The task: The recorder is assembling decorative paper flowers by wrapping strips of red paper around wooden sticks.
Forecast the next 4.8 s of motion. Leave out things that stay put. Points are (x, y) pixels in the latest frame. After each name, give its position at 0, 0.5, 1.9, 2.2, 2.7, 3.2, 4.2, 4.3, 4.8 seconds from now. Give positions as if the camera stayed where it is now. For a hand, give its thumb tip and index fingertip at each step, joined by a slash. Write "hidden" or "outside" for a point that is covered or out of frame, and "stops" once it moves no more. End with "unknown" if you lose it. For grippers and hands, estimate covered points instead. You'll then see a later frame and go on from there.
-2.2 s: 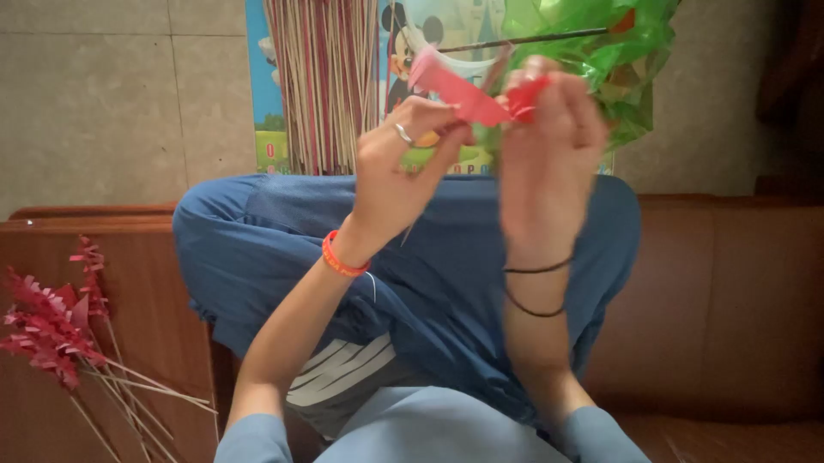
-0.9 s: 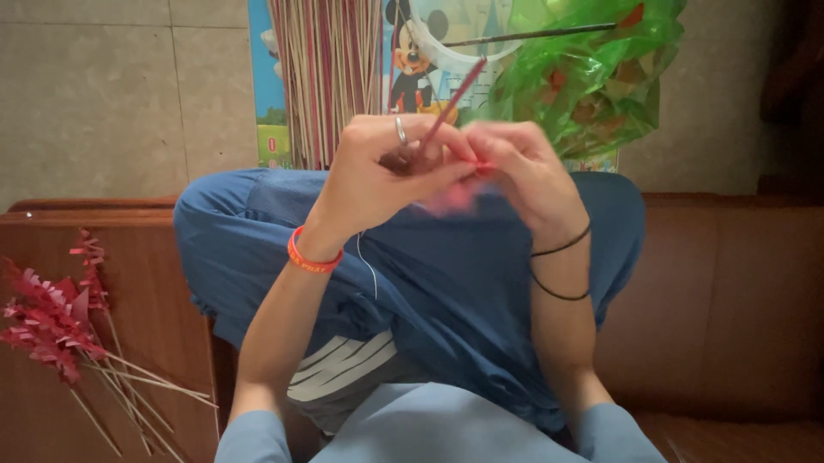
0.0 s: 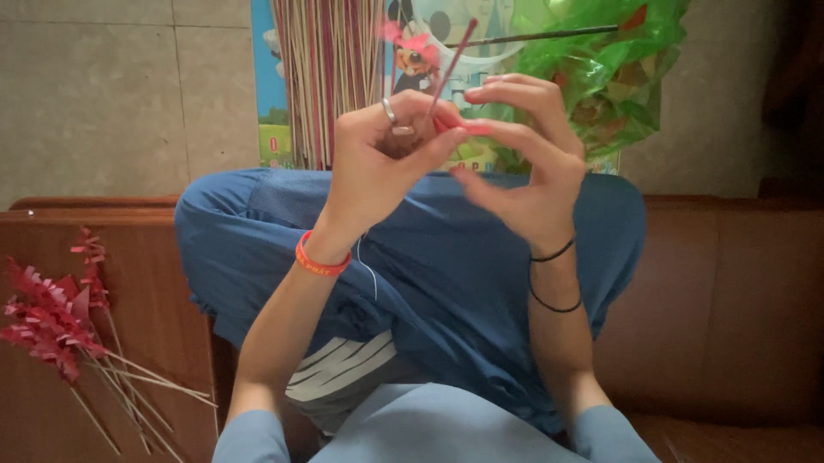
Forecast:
red fringed paper strip: (444, 118) (389, 69) (512, 128) (496, 99) (472, 99) (479, 96) (486, 26) (480, 19) (488, 41)
thin red-tinted wooden stick: (430, 113) (422, 121) (432, 162) (396, 202) (399, 193) (406, 191) (402, 171) stops
left hand: (456, 136)/(455, 120) (460, 127)/(451, 107) (435, 158)/(460, 110) (447, 183)/(473, 141) (447, 182)/(472, 144) (460, 174)/(459, 152) (509, 89)/(518, 62) (517, 88)/(520, 65) (503, 83)/(509, 73)
right hand: (453, 162)/(466, 124) (468, 146)/(464, 101) (561, 94)/(558, 94) (544, 113)/(537, 105) (540, 127)/(528, 124) (531, 128)/(533, 128) (533, 102)/(529, 90) (522, 108)/(525, 85) (515, 110)/(523, 89)

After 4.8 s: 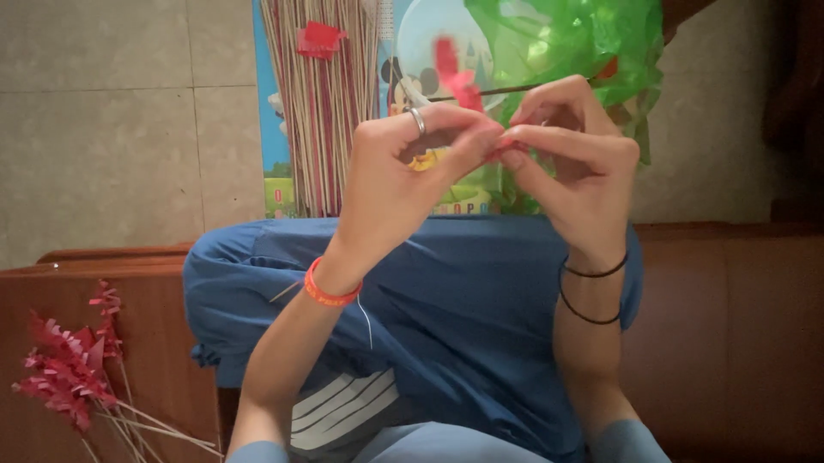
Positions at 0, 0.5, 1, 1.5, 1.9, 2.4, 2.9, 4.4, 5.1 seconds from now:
red fringed paper strip: (469, 98) (460, 98) (460, 103) (453, 102) (445, 103) (446, 105) (484, 78) (370, 82) (365, 88)
thin red-tinted wooden stick: (393, 219) (393, 217) (400, 222) (384, 215) (384, 210) (384, 207) (400, 152) (442, 190) (438, 201)
left hand: (485, 135)/(491, 125) (494, 150)/(495, 136) (505, 176)/(506, 138) (501, 186)/(508, 158) (509, 160)/(498, 134) (496, 163)/(491, 126) (486, 111)/(485, 62) (361, 96)/(367, 81) (362, 107)/(368, 92)
right hand: (500, 156)/(506, 138) (496, 165)/(501, 137) (507, 167)/(511, 144) (517, 166)/(513, 157) (518, 153)/(515, 136) (513, 148)/(510, 136) (571, 117)/(554, 64) (433, 193)/(414, 174) (442, 208)/(404, 212)

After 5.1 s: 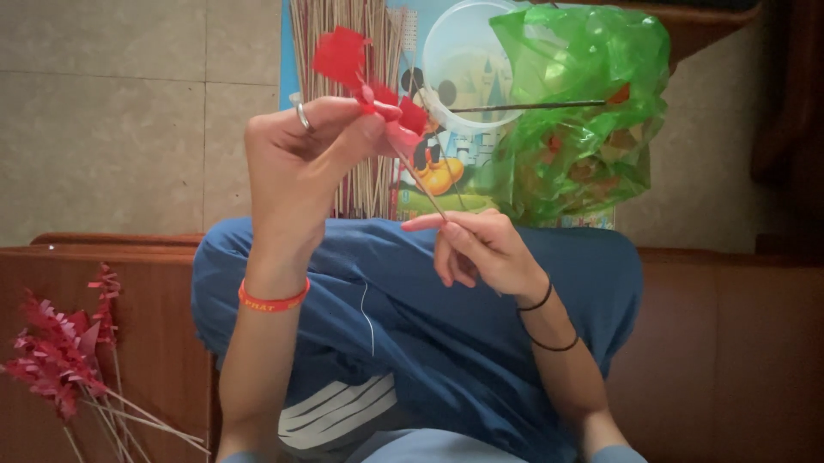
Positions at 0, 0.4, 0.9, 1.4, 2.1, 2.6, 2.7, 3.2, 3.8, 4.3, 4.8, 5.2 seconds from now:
red fringed paper strip: (376, 100) (370, 98) (378, 107) (382, 108) (369, 99) (376, 95) (376, 105) (376, 93) (364, 91) (325, 88) (333, 69) (333, 80)
left hand: (372, 119)/(379, 104) (367, 116)/(373, 107) (376, 131)/(383, 109) (351, 127)/(380, 107) (355, 118)/(338, 88) (289, 116)/(358, 110) (324, 117)/(351, 82) (367, 125)/(348, 85) (359, 115)/(326, 80) (351, 109)/(316, 100) (349, 115)/(339, 101) (350, 118)/(343, 102)
right hand: (446, 221)/(408, 222) (438, 218)/(409, 206) (442, 208)/(423, 188) (443, 211)/(422, 195) (441, 219)/(418, 200) (445, 212)/(426, 196) (445, 212)/(424, 198) (444, 212)/(420, 200) (439, 218)/(417, 206) (437, 219)/(417, 199) (440, 210)/(427, 185) (442, 207)/(433, 183)

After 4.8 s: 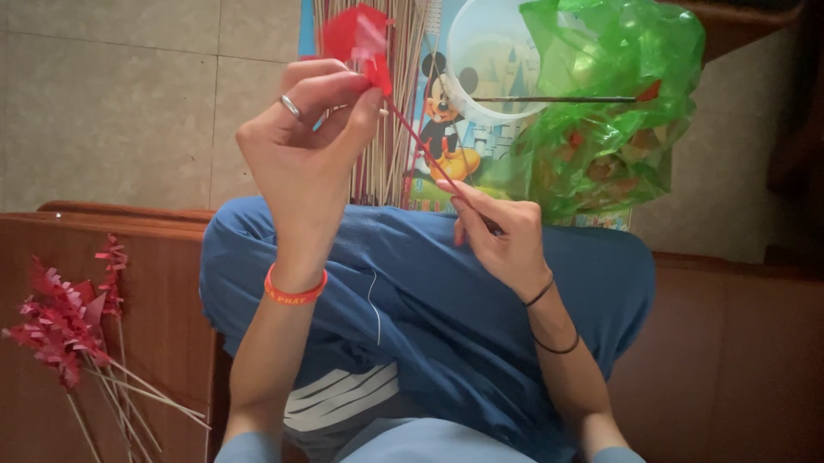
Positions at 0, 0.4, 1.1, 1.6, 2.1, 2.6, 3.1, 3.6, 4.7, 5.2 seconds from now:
red fringed paper strip: (360, 49) (360, 61) (363, 72) (380, 84) (377, 89) (393, 123) (393, 139) (395, 130) (379, 113) (392, 109)
thin red-tinted wooden stick: (461, 195) (460, 194) (473, 205) (473, 214) (483, 195) (507, 188) (504, 190) (505, 193) (510, 188) (517, 183)
left hand: (373, 99)/(364, 83) (375, 102)/(368, 84) (376, 117)/(380, 98) (385, 128)/(394, 110) (382, 129)/(382, 122) (385, 143)/(389, 141) (389, 149)/(393, 153) (394, 151)/(404, 137) (393, 145)/(387, 134) (400, 147)/(394, 131)
right hand: (457, 202)/(445, 175) (458, 200)/(450, 174) (481, 212)/(448, 204) (489, 219)/(450, 245) (490, 201)/(477, 181) (505, 193)/(507, 176) (511, 196)/(502, 179) (508, 195)/(504, 181) (518, 191)/(515, 172) (522, 188)/(523, 169)

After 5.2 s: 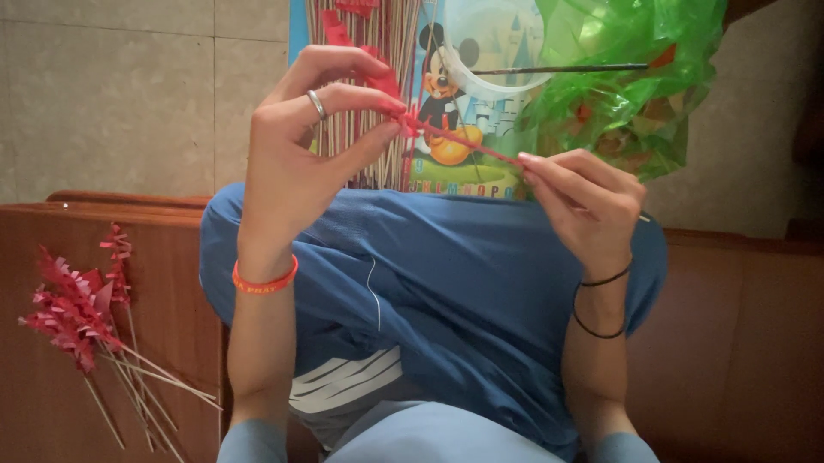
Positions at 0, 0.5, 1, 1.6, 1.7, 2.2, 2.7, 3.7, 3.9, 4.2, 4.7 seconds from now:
red fringed paper strip: (386, 87) (402, 87) (405, 88) (410, 100) (409, 99) (401, 84) (360, 87) (425, 118) (415, 111) (409, 118) (461, 130)
thin red-tinted wooden stick: (520, 165) (526, 163) (523, 162) (533, 158) (533, 157) (532, 157) (517, 173) (490, 204) (491, 203) (493, 201) (525, 133)
left hand: (396, 128)/(389, 112) (414, 136)/(400, 98) (425, 130)/(406, 92) (428, 142)/(407, 77) (430, 138)/(408, 87) (429, 130)/(409, 90) (414, 117)/(404, 104) (446, 146)/(420, 93) (437, 149)/(392, 128) (425, 147)/(375, 133) (475, 175)/(469, 152)
right hand: (527, 169)/(527, 149) (526, 162)/(535, 151) (523, 161)/(534, 150) (531, 155)/(545, 150) (529, 154)/(548, 152) (530, 158)/(548, 154) (516, 175)/(519, 161) (483, 202)/(483, 191) (481, 201)/(481, 189) (484, 198)/(481, 188) (491, 178)/(504, 154)

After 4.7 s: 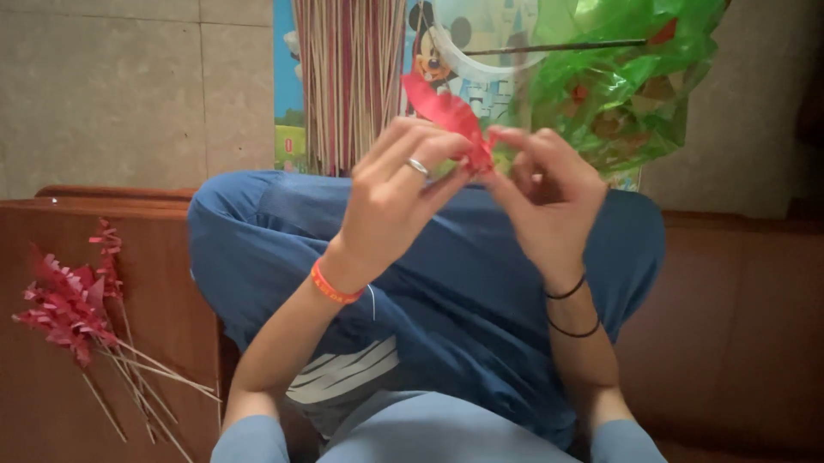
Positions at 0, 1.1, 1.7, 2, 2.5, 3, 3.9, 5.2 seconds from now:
red fringed paper strip: (456, 121) (457, 116) (468, 127) (459, 120) (428, 87) (408, 75) (400, 85) (347, 87)
thin red-tinted wooden stick: (521, 122) (507, 128) (532, 120) (535, 120) (476, 183) (465, 195) (462, 198) (476, 180)
left hand: (470, 168)/(464, 144) (475, 175)/(470, 157) (467, 183)/(472, 162) (462, 169)/(465, 150) (420, 132)/(416, 108) (381, 115)/(394, 98) (389, 112)/(394, 98) (347, 105)/(363, 104)
right hand: (487, 169)/(500, 144) (496, 168)/(503, 128) (494, 171)/(494, 158) (492, 172)/(493, 156) (468, 174)/(446, 152) (453, 186)/(434, 167) (450, 191)/(430, 177) (465, 180)/(455, 157)

